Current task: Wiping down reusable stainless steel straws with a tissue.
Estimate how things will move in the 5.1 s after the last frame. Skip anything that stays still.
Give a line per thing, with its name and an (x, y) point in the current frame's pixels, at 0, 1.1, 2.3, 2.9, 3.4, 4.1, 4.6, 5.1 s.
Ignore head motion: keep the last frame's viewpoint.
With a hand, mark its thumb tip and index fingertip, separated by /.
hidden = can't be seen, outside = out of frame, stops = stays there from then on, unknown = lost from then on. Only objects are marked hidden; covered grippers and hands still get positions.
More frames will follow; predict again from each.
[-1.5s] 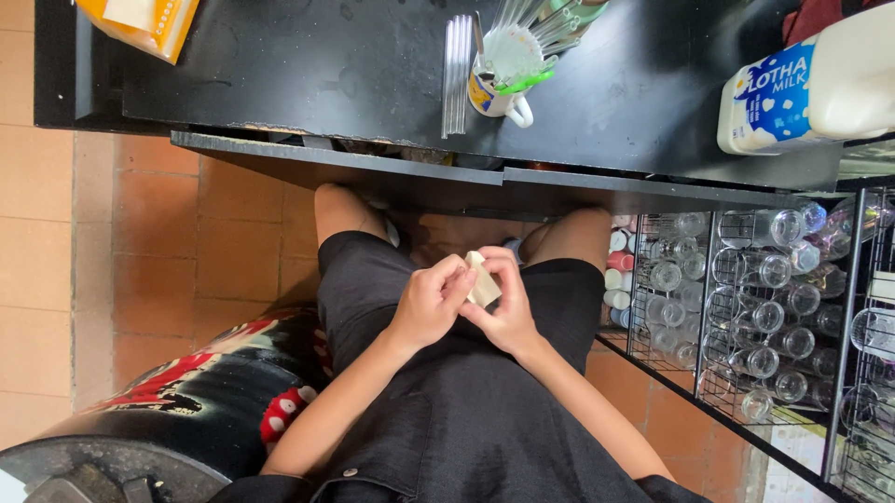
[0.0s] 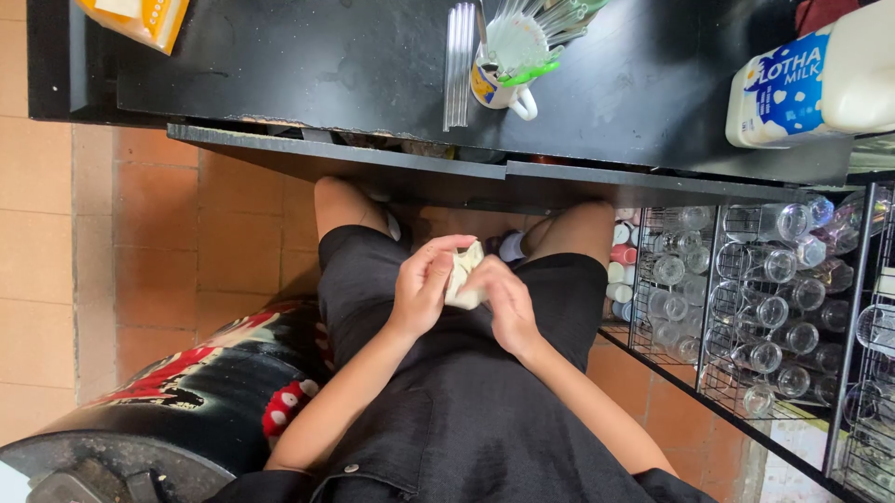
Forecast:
crumpled cream tissue: (464, 275) (465, 310) (463, 305) (461, 314) (476, 290) (519, 257) (570, 232) (520, 239)
shiny reusable straw: hidden (442, 272) (431, 265) (427, 261) (424, 258) (531, 248) (532, 262) (509, 268)
left hand: (448, 253)/(470, 242) (427, 249)/(431, 250) (420, 243)/(401, 257) (452, 271)/(433, 279) (401, 235)/(381, 257) (492, 285)/(492, 285) (493, 289)/(487, 295) (485, 282)/(478, 286)
right hand: (483, 285)/(466, 290) (460, 292)/(462, 307) (460, 284)/(458, 304) (454, 288)/(445, 297) (492, 273)/(472, 278) (532, 258)/(508, 258) (586, 227)/(572, 226) (543, 241)/(532, 226)

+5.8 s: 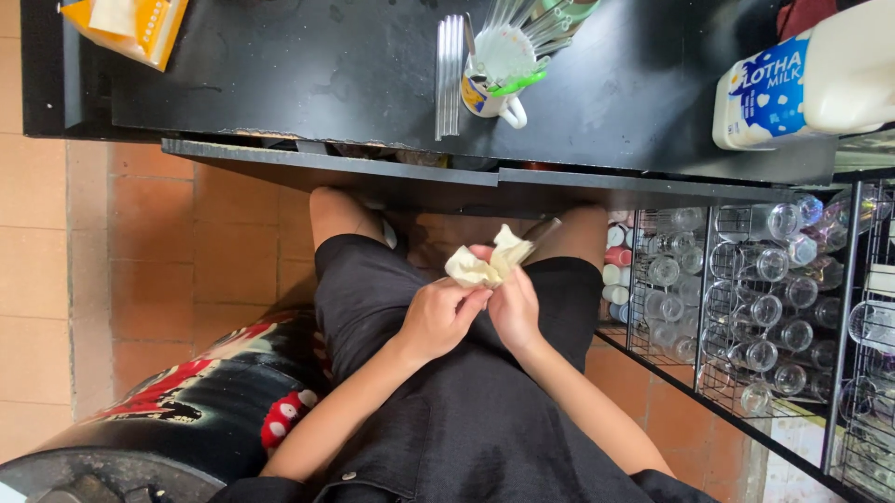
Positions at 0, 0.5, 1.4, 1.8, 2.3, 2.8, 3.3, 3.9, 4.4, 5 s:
crumpled cream tissue: (488, 261) (518, 261) (482, 293) (457, 315) (462, 320) (459, 319) (456, 311) (519, 291) (507, 294) (516, 269)
shiny reusable straw: (513, 254) (511, 259) (484, 266) (439, 268) (446, 277) (437, 271) (416, 259) (370, 123) (439, 81) (438, 83)
left hand: (486, 293)/(485, 293) (481, 295)/(475, 301) (434, 259)/(447, 246) (419, 244)/(418, 238) (428, 268)/(429, 261) (419, 257)/(418, 252) (388, 239)/(392, 235) (360, 144)/(358, 141) (433, 141)/(434, 127) (465, 63)/(470, 26)
right hand: (508, 261)/(484, 246) (538, 245)/(518, 257) (492, 279)/(470, 298) (459, 301)/(446, 314) (466, 301)/(452, 317) (464, 300)/(453, 320) (460, 293)/(448, 309) (534, 268)/(513, 283) (523, 270)/(500, 286) (523, 277)/(509, 266)

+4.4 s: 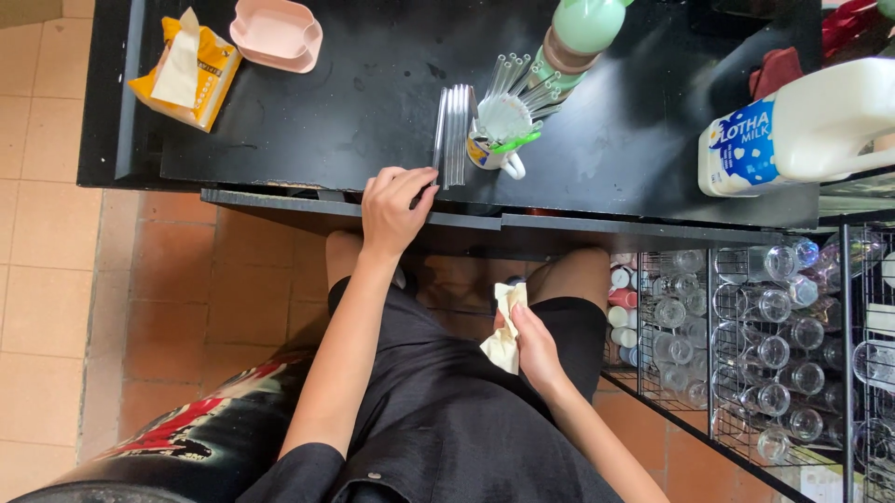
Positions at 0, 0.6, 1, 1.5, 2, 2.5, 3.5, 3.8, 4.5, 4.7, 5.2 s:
crumpled cream tissue: (505, 327) (511, 302) (524, 319) (530, 318) (529, 284) (510, 300) (498, 280) (503, 278) (496, 287) (516, 276) (483, 282)
shiny reusable straw: hidden hidden (506, 83) (435, 82) (516, 277) (498, 312) (490, 307) (492, 308) (489, 304) (495, 300) (486, 281)
left hand: (433, 186)/(433, 174) (456, 122)/(459, 93) (503, 73)/(505, 62) (365, 82)/(362, 87) (484, 311)/(475, 309) (479, 324)/(486, 319) (479, 320)/(486, 315) (478, 318)/(485, 313) (480, 320)/(490, 317) (479, 318)/(488, 316) (473, 308)/(476, 300)
right hand: (520, 304)/(498, 319) (518, 309)/(505, 299) (552, 304)/(519, 290) (559, 299)/(532, 277) (579, 288)/(541, 253) (533, 285)/(502, 284) (508, 272)/(494, 275) (513, 270)/(500, 271) (509, 275)/(490, 282) (525, 265)/(508, 269) (499, 271)/(483, 272)

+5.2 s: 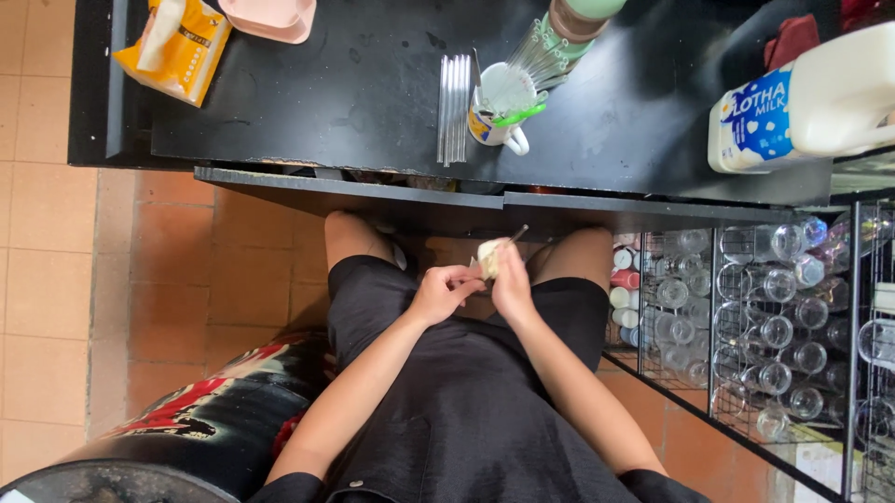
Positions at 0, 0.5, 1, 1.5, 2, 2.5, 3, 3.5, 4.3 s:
crumpled cream tissue: (489, 258) (492, 261) (473, 305) (474, 319) (469, 323) (470, 320) (471, 323) (479, 324) (479, 328)
shiny reusable straw: (492, 257) (493, 265) (476, 277) (448, 274) (464, 294) (471, 291) (462, 291) (470, 292) (450, 287)
left hand: (479, 284)/(481, 276) (477, 286)/(481, 278) (462, 263)/(472, 243) (427, 243)/(424, 237) (458, 282)/(457, 273) (460, 284)/(460, 274) (451, 281)/(450, 271) (459, 284)/(458, 273) (436, 267)/(435, 261)
right hand: (506, 247)/(489, 248) (503, 253)/(485, 256) (476, 287)/(465, 295) (474, 299)/(464, 316) (473, 300)/(452, 316) (477, 291)/(456, 298) (475, 297)/(455, 311) (483, 294)/(465, 314) (483, 297)/(466, 317)

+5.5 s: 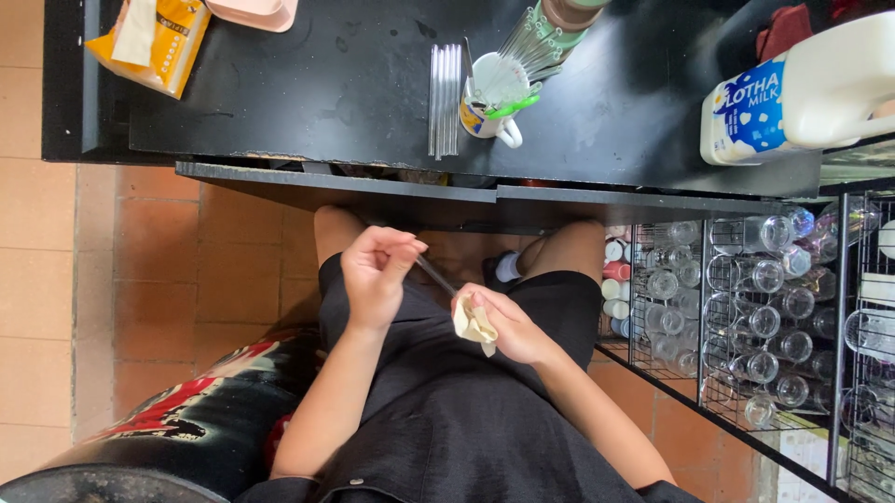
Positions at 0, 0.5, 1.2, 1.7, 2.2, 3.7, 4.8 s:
shiny reusable straw: (436, 275) (439, 276) (443, 276) (436, 273) (431, 285) (449, 296) (442, 288)
left hand: (416, 250)/(412, 242) (450, 282)/(444, 278) (430, 256)/(424, 253) (418, 248)/(411, 245) (418, 263)/(412, 263) (433, 281)/(430, 277) (428, 270)/(424, 268)

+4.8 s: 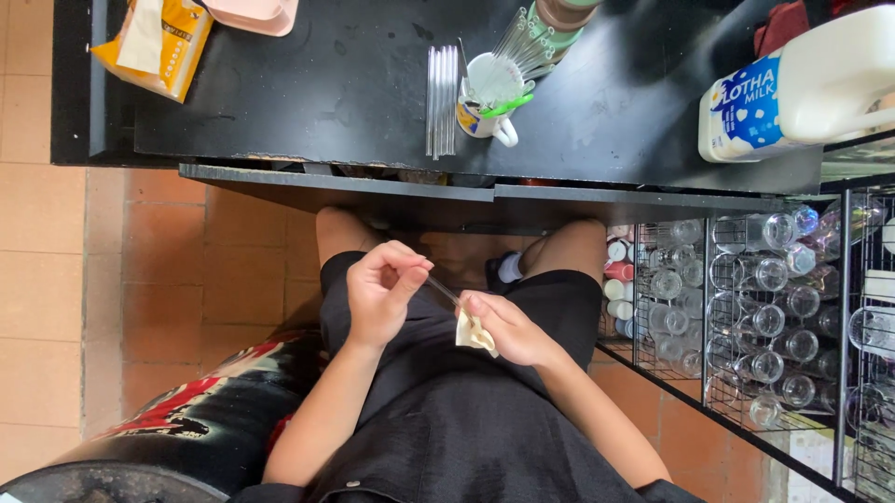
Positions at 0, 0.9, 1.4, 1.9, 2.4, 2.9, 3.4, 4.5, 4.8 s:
crumpled cream tissue: (474, 333) (521, 283) (531, 287) (567, 279) (577, 278) (519, 304) (470, 322) (468, 316) (485, 317)
shiny reusable straw: (443, 289) (499, 281) (530, 277) (546, 287) (538, 293) (513, 286) hidden (413, 227) (375, 130)
left hand: (429, 271)/(425, 269) (498, 321)/(510, 322) (502, 317)/(494, 310) (501, 317)/(504, 311) (501, 316)/(509, 314) (484, 307)/(478, 308) (465, 297)/(475, 282) (399, 211)/(408, 208) (378, 104)/(379, 92)
right hand: (471, 295)/(461, 323) (554, 247)/(524, 270) (578, 263)/(535, 270) (611, 255)/(567, 271) (633, 247)/(586, 267) (554, 279)/(516, 299) (486, 288)/(454, 292) (475, 292)/(470, 313) (496, 292)/(483, 314)

